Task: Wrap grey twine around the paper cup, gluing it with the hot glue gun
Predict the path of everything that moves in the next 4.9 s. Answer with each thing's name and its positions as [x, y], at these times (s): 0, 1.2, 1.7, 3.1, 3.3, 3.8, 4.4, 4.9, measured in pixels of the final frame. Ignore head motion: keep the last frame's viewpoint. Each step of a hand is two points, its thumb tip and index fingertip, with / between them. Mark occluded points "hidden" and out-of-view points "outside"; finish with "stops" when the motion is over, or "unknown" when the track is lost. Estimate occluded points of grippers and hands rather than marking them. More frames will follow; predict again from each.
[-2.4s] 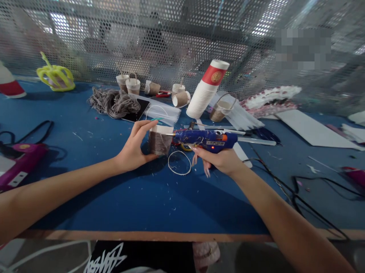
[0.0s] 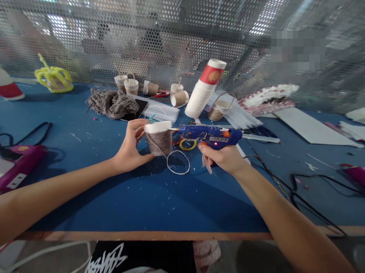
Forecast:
twine-wrapped paper cup: [159, 139] [159, 139] [158, 136] [166, 153] [167, 153] [167, 153] stops
blue hot glue gun: [210, 136] [201, 135] [193, 136] [192, 131] stops
left hand: [158, 153]/[149, 127] [159, 156]/[147, 127] [155, 151]/[147, 122] [165, 168]/[163, 134] [164, 171]/[157, 141] [164, 170]/[158, 149] [163, 171]/[156, 147] [161, 170]/[151, 140]
right hand: [196, 146]/[208, 157] [187, 143]/[199, 145] [196, 140]/[202, 135] [191, 139]/[192, 151] [191, 138]/[193, 152] [189, 137]/[194, 153] [191, 138]/[195, 142] [174, 166]/[182, 141]

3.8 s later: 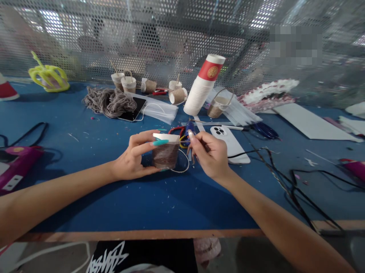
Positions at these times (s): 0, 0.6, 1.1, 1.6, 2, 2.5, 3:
left hand: [163, 169]/[156, 147] [163, 170]/[153, 145] [160, 168]/[148, 138] [159, 169]/[150, 144] [159, 168]/[152, 145] [158, 169]/[153, 146] [160, 170]/[154, 152]
right hand: [188, 135]/[194, 151] [190, 136]/[194, 140] [173, 164]/[180, 138] [173, 163]/[176, 141] [173, 165]/[177, 143] stops

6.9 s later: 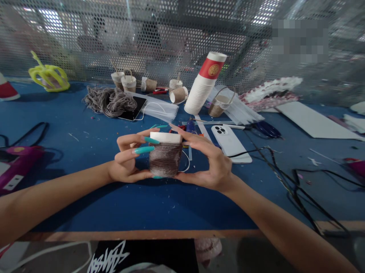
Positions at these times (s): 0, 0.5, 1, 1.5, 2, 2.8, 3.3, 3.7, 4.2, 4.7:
twine-wrapped paper cup: [165, 155] [165, 153] [164, 151] [165, 137] [149, 129] [150, 127] [153, 129] stops
grey twine strand: hidden hidden hidden hidden hidden hidden hidden [128, 97] [152, 75] [158, 84]
right hand: [173, 174]/[182, 143] [172, 173]/[182, 143] [172, 167]/[188, 138] [170, 150]/[185, 124] [178, 146]/[186, 140] [192, 125]/[198, 133] [187, 133]/[192, 135] [185, 116]/[188, 123] [158, 78]/[169, 69] [149, 84]/[154, 82]

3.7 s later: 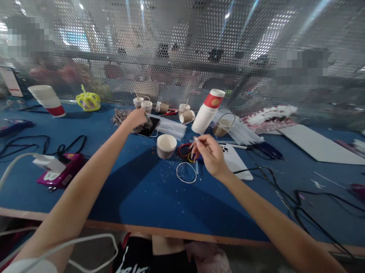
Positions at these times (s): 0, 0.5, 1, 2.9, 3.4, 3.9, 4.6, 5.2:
grey twine strand: [146, 119] [167, 107] [171, 113] [177, 109] [165, 114] [168, 116] [167, 114] [173, 104]
left hand: [146, 121]/[147, 115] [159, 108]/[163, 98] [170, 115]/[170, 101] [157, 115]/[161, 119] [164, 103]/[172, 101] [167, 109]/[176, 107] [155, 119]/[166, 109] [142, 115]/[144, 115]
right hand: [192, 139]/[194, 144] [172, 109]/[181, 104] [165, 112]/[169, 111] [207, 94]/[206, 95] [166, 113]/[169, 116] [166, 113]/[166, 112] unknown

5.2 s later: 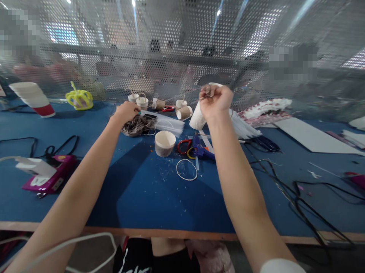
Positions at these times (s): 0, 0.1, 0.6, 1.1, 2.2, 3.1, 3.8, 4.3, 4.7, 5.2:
grey twine strand: [170, 99] [172, 97] [167, 115] [164, 121] [169, 125] [161, 105] [166, 121] [189, 112] [177, 112] [177, 114]
left hand: [137, 112]/[140, 112] [134, 108]/[135, 109] [155, 95]/[156, 103] [163, 95]/[155, 104] [148, 119]/[153, 115] [152, 95]/[157, 88] [146, 114]/[140, 111] unknown
right hand: [212, 83]/[217, 94] [219, 82]/[225, 93] [182, 91]/[178, 99] [157, 112]/[164, 116] [176, 132]/[182, 129] [168, 106]/[168, 102] [179, 129]/[179, 128] [190, 99]/[193, 104] [178, 97]/[176, 100] [179, 95]/[179, 99]

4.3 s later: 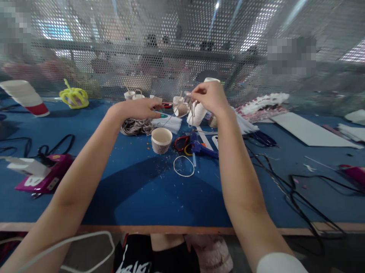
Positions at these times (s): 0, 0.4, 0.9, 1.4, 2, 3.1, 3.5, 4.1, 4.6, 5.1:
twine-wrapped paper cup: [161, 140] [162, 141] [156, 139] [150, 145] stops
grey twine strand: [185, 108] [173, 108] [173, 110] [172, 114] [176, 113] [168, 116] [171, 114] [169, 121] [165, 126] [182, 138]
right hand: [186, 95]/[189, 100] [174, 93]/[172, 96] [174, 90]/[174, 94] [167, 101]/[174, 108] [178, 87]/[183, 96] [168, 100]/[171, 102] [181, 98]/[176, 100] [220, 110]/[215, 110] [205, 123]/[216, 132] [192, 129]/[189, 130]

